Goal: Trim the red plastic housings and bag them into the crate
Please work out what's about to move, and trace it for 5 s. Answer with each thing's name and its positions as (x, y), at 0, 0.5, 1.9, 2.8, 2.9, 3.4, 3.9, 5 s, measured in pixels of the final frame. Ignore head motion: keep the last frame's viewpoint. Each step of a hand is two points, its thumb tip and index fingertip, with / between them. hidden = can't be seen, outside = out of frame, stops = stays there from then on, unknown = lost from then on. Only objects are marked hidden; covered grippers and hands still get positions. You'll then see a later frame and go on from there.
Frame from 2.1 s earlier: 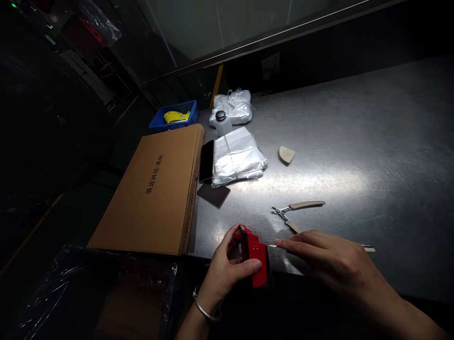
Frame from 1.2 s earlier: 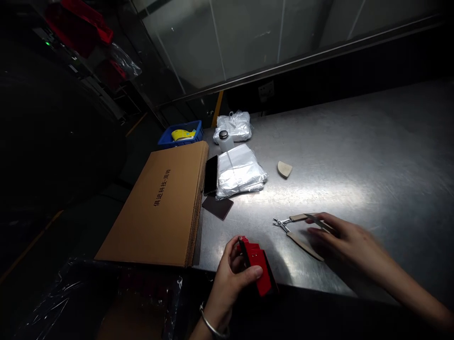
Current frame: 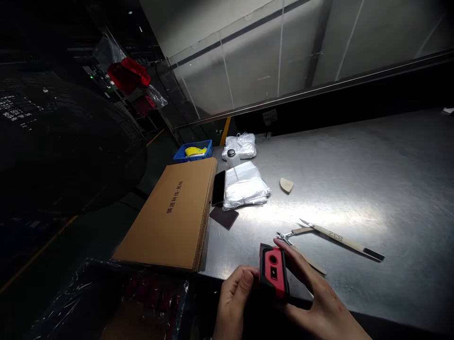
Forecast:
red and black plastic housing: (274, 273) (275, 272) (264, 262) (260, 261) (260, 261) (259, 262) (262, 262) (264, 262)
beige-handled scalpel: (342, 240) (342, 240) (343, 227) (362, 233) stops
beige-handled nippers: (299, 243) (299, 243) (299, 243) (305, 277) (306, 277) (304, 277) (309, 271) (312, 270)
left hand: (249, 270)/(263, 282) (257, 260)/(266, 275) (256, 261)/(262, 269) (252, 263)/(256, 263) (251, 263)/(257, 265) (250, 265)/(257, 264) (252, 265)/(258, 265) (255, 263)/(260, 265)
right hand: (275, 289)/(276, 240) (278, 287)/(278, 243) (334, 227)/(329, 225) (302, 283)/(295, 262) (301, 283)/(294, 259) (303, 280)/(294, 259) (310, 273)/(302, 260) (314, 275)/(307, 255)

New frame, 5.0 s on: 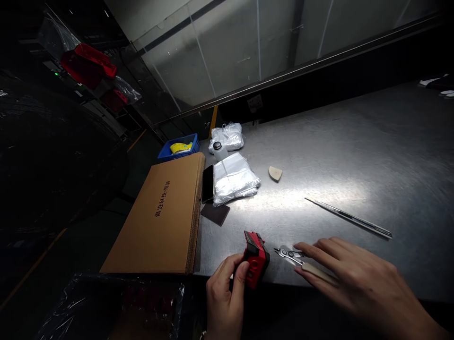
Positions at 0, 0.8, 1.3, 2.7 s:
red and black plastic housing: (256, 259) (263, 277) (263, 280) (265, 281)
beige-handled scalpel: (348, 217) (332, 239) (323, 276) (337, 276)
beige-handled nippers: (304, 262) (288, 236) stops
left hand: (246, 262)/(252, 263) (249, 261)/(262, 271) stops
right hand: (307, 266)/(298, 246) (327, 239)/(313, 230) (312, 284)/(285, 275) (321, 291)/(288, 273)

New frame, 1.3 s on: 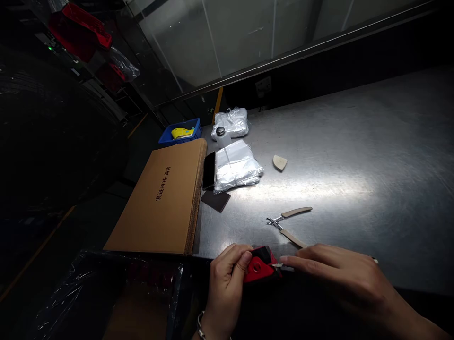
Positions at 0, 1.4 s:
beige-handled scalpel: (323, 264) (339, 266)
right hand: (309, 271)/(283, 261) (318, 278)/(286, 260)

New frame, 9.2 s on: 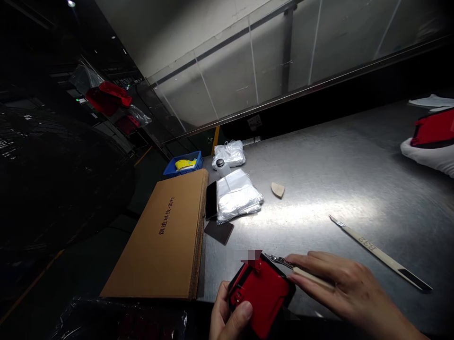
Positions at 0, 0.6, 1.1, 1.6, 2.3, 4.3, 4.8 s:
red and black plastic housing: hidden hidden (255, 281) (261, 279) outside (262, 312) (265, 267)
beige-handled scalpel: (379, 253) (379, 253) (379, 253) (371, 247) (337, 298) (362, 238) (362, 238)
beige-handled nippers: (297, 269) (295, 269) (297, 247) (295, 243) stops
right hand: (295, 276)/(283, 263) (290, 272)/(281, 261) (284, 247)/(286, 224) (362, 241)/(364, 246) (311, 301)/(302, 308) (334, 283)/(321, 246) (278, 282)/(272, 265)

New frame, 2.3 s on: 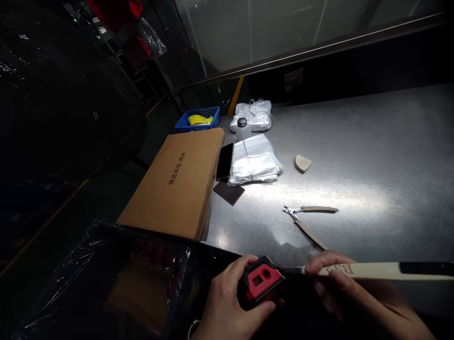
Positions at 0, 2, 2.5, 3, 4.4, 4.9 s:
red and black plastic housing: (263, 283) (281, 264) (275, 229) (267, 216) stops
beige-handled scalpel: (369, 270) (381, 224) stops
left hand: (270, 306)/(261, 261) (275, 281)/(255, 242) (262, 168)/(259, 170) (261, 160)/(259, 161) (261, 160)/(257, 164) (253, 152)/(251, 151)
right hand: (327, 266)/(309, 268) (344, 255)/(342, 222) (281, 244)/(277, 229) (315, 214)/(302, 209) (257, 162)/(256, 165) (290, 202)/(284, 194)

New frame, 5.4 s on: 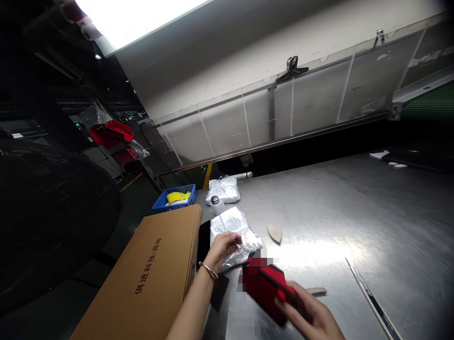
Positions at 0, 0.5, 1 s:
red and black plastic housing: (270, 290) (248, 249) (250, 253)
left hand: (238, 231)/(240, 236) (235, 221)/(236, 228) (242, 239)/(247, 243)
right hand: (272, 284)/(265, 278) (251, 261)/(251, 253) (256, 268)/(250, 254)

